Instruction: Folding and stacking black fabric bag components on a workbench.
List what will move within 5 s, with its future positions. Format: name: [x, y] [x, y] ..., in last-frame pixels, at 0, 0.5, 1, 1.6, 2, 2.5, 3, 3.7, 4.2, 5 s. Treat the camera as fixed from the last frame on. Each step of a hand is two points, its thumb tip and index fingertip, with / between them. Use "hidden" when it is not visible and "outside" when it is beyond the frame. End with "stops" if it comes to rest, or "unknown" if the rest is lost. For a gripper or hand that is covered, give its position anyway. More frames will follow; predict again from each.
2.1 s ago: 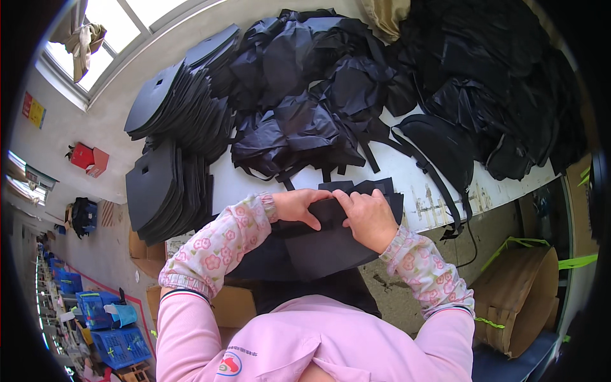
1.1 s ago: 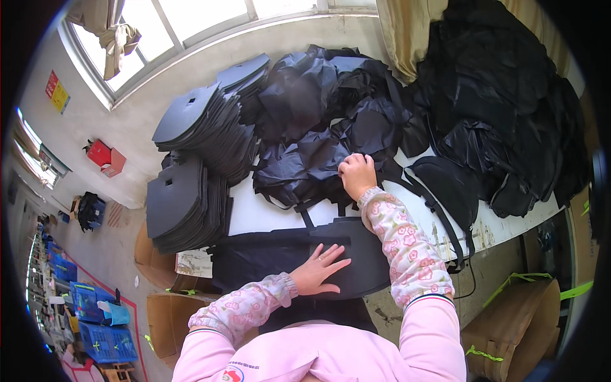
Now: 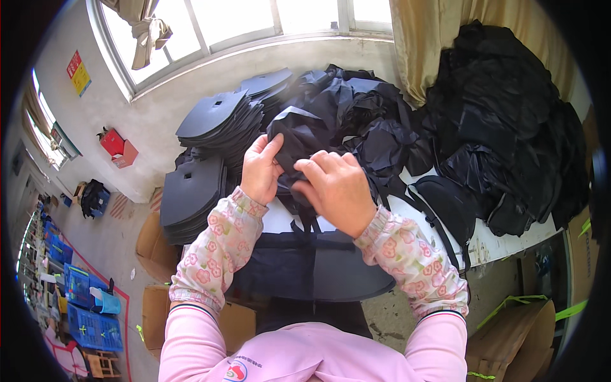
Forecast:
black fabric piece with strap: [298, 148] [317, 205] [310, 189] [306, 264] [298, 303] [313, 265] [304, 268] [282, 265] [289, 263] [350, 273]
dark gray slotted foam panel: [191, 189] [191, 189] [191, 189] [191, 189] [191, 189] [191, 189] [191, 189] [190, 189] [228, 183] [304, 253]
left hand: [278, 134]/[281, 134] [293, 228]/[294, 228] [305, 185]/[297, 170] [212, 266]/[205, 255] [213, 287]/[211, 278] [257, 250]/[253, 239] [218, 252]/[221, 243] [202, 217]/[190, 195] [208, 224]/[208, 211] [271, 297]/[289, 275]
right hand: [297, 194]/[301, 162] [347, 156]/[337, 151] [363, 171]/[349, 132] [436, 283]/[440, 275] [420, 309]/[416, 307] [381, 255]/[379, 241] unknown

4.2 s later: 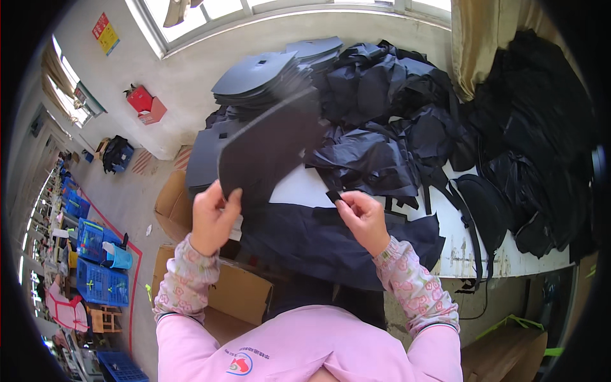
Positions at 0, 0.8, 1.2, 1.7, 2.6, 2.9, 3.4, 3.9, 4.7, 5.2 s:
black fabric piece with strap: [323, 244] [383, 262] [358, 258] [299, 238] [320, 255] stops
dark gray slotted foam panel: [267, 148] [344, 235] [337, 236] [367, 253] [383, 256] [381, 256] [387, 253] [392, 257] stops
black fabric piece with strap: hidden hidden hidden hidden [372, 158] [372, 158] [372, 158] [367, 157] [374, 152] [319, 129]
left hand: [239, 192]/[241, 177] [298, 277]/[321, 256] [329, 227]/[332, 219] [230, 190]/[228, 190] [367, 239]/[377, 226] [367, 239]/[377, 226] [380, 227]/[393, 207] [363, 278]/[381, 248] [345, 130]/[351, 122] [266, 71]/[276, 65]
right hand: [338, 206]/[339, 205] [351, 213]/[351, 208] [356, 224]/[341, 217] [381, 225]/[375, 210] [388, 243]/[389, 216] [392, 240]/[389, 218] [393, 238]/[394, 215] [403, 185]/[404, 179] [388, 112]/[387, 112] [355, 222]/[364, 205]

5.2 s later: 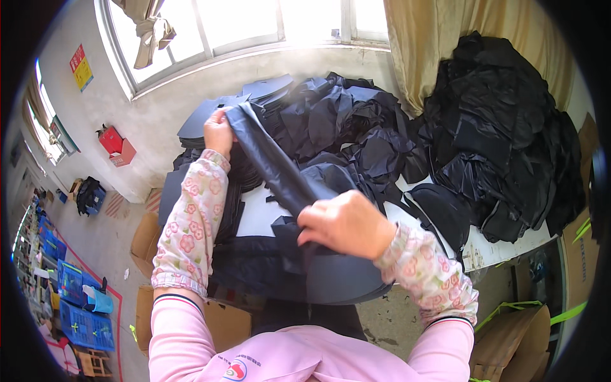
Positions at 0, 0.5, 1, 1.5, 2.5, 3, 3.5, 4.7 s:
black fabric piece with strap: [272, 164] [199, 124] [189, 160] [284, 195] [302, 284] [304, 283] [303, 271] [283, 272]
dark gray slotted foam panel: [173, 194] [173, 194] [173, 194] [173, 194] [173, 194] [173, 194] [173, 194] [190, 189]
black fabric piece with strap: [329, 181] [325, 236] [338, 169] [338, 173] [339, 179] stops
left hand: [225, 114]/[233, 108] [148, 101]/[160, 83] [156, 141]/[175, 135] [249, 169]/[248, 152] [236, 252]/[242, 244] [228, 268]/[219, 263] [238, 258]/[231, 252] [189, 215]/[185, 195]
right hand: [307, 240]/[313, 224] [332, 219]/[330, 195] [347, 139]/[357, 118] [309, 160]/[311, 150] [365, 344]/[364, 335] [387, 265]/[392, 258] [342, 291]/[335, 261] [291, 249]/[289, 247]

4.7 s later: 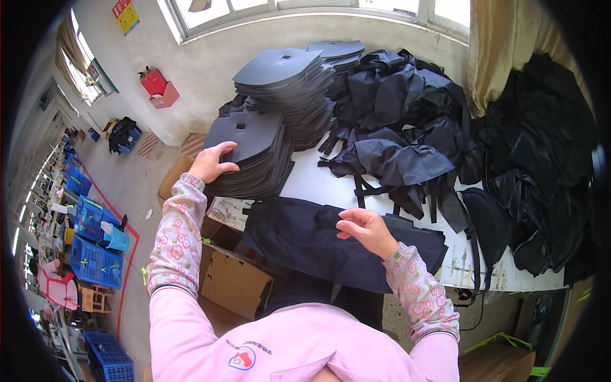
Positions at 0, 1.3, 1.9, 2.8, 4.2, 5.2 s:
black fabric piece with strap: [327, 246] [402, 276] [325, 248] stops
dark gray slotted foam panel: [241, 138] [352, 237] [387, 258] [387, 261] [395, 261] [395, 261]
black fabric piece with strap: [395, 160] [395, 160] [395, 160] [395, 160] [376, 163] [379, 134]
left hand: [234, 167]/[234, 144] [310, 202]/[309, 198] [349, 223]/[358, 199] [382, 239]/[404, 215] [358, 137]/[366, 119] [362, 124]/[357, 105]
right hand: [341, 223]/[338, 221] [377, 228]/[370, 210] [396, 246]/[394, 219] [397, 243]/[398, 212] [420, 167]/[418, 151] [446, 121]/[441, 89]

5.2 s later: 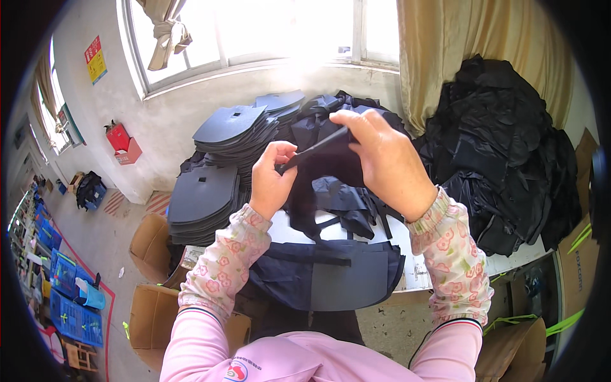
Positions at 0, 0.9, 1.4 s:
black fabric piece with strap: [320, 172] [304, 313] [311, 283]
left hand: [300, 166]/[293, 150] [215, 280]/[214, 276] [242, 261]/[234, 257]
right hand: [358, 148]/[347, 125] [398, 322]/[403, 314] [384, 268]/[384, 249]

